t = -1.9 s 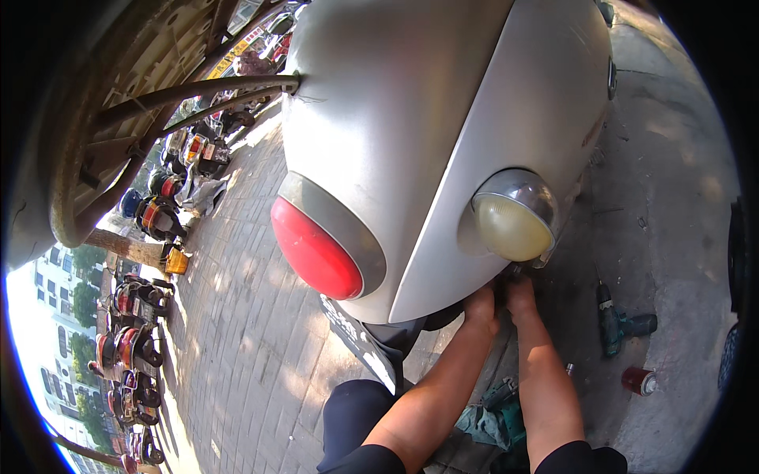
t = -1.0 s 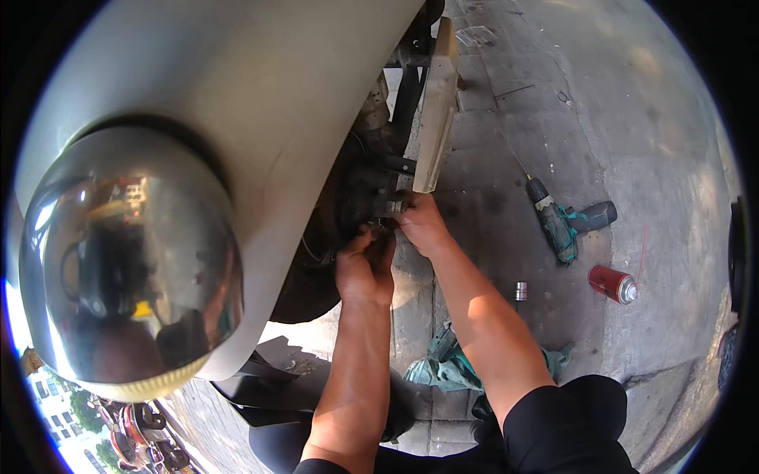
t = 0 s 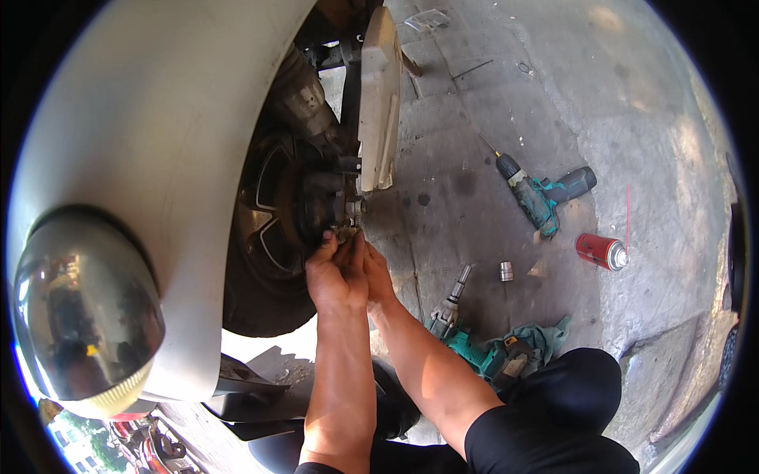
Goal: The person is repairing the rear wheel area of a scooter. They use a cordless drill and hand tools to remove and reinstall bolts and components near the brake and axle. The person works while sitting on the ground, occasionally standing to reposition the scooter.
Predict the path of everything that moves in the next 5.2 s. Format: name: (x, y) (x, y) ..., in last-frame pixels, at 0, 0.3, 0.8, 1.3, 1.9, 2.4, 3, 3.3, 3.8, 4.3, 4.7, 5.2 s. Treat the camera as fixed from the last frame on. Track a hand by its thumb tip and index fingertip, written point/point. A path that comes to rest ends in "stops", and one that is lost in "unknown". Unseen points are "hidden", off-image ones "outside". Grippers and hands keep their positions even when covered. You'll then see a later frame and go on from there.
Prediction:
small metal brake arm: (344, 233) (343, 232) (339, 233) (327, 229) stops
left hand: (324, 235)/(330, 227) (321, 233)/(327, 226) (320, 232)/(323, 225) (308, 225)/(315, 216) (305, 226)/(314, 215) (308, 225)/(314, 216) (305, 225)/(311, 217) (306, 224)/(313, 216) (308, 224)/(316, 218) stops
right hand: (359, 239)/(340, 239) (356, 240)/(339, 235) (365, 238)/(349, 237) (355, 239)/(341, 240) (359, 232)/(329, 229) (354, 231)/(326, 228) (356, 233)/(330, 229) (356, 232)/(332, 228) (354, 231)/(331, 228) (357, 229)/(328, 230) (358, 228)/(330, 227) (357, 229)/(336, 226)

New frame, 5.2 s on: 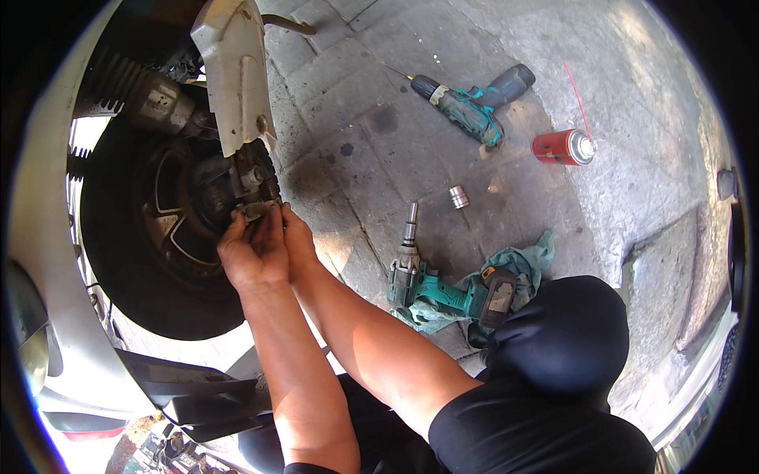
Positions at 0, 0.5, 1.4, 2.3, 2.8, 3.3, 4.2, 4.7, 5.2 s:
green rag: (519, 265) (519, 265) (507, 374) hidden hidden hidden hidden hidden hidden
left hand: (231, 210)/(244, 202) (332, 274)/(339, 268) (428, 439)/(429, 427) unknown
right hand: (285, 202)/(264, 207) (475, 259)/(485, 244) (523, 379)/(527, 371) unknown

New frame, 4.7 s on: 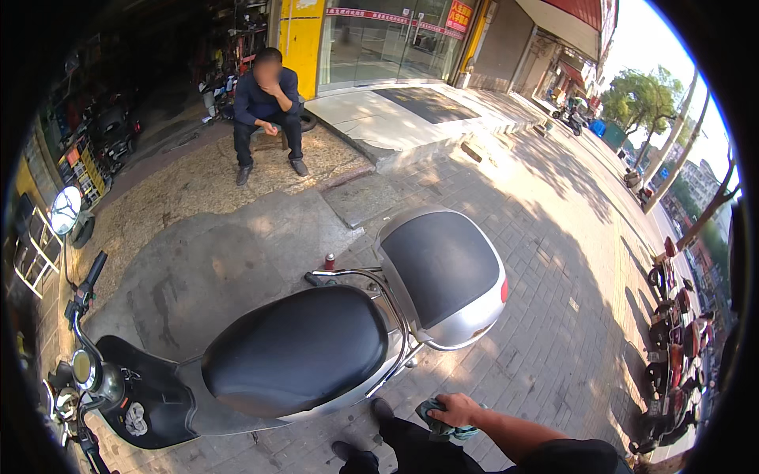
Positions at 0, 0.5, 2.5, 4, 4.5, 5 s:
green rag: (441, 421) (434, 445) (441, 402) (426, 364) (416, 363) (411, 360)
right hand: (429, 413)/(438, 406) (422, 439)/(431, 431) (429, 386)/(437, 381) (423, 321)/(417, 326) (411, 326)/(408, 329) (406, 330)/(406, 329)

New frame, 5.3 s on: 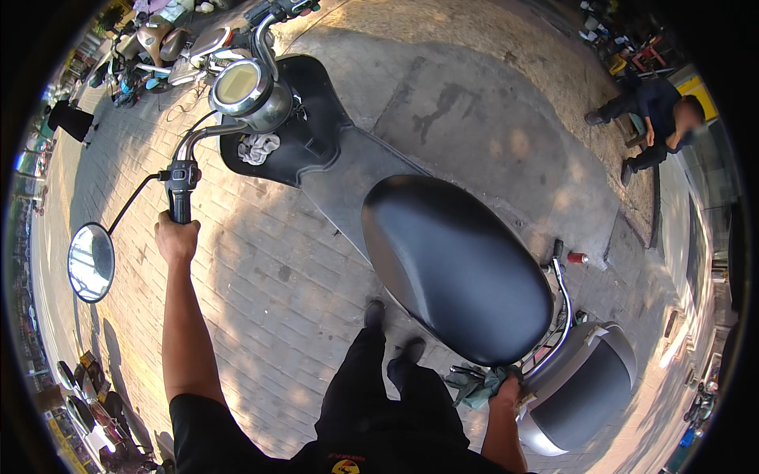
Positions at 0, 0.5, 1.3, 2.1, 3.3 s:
silver scooter: (427, 243) (410, 235) (337, 167) (321, 172) (323, 149)
green rag: (477, 385) (479, 387) (427, 101) hidden hidden
left hand: (191, 224)/(171, 215) (196, 251)/(179, 242) (210, 255)/(184, 242) (223, 227)/(182, 210) (259, 212)/(209, 214)
right hand: (510, 368)/(506, 365) (516, 354)/(514, 351) outside (328, 114)/(327, 118) outside

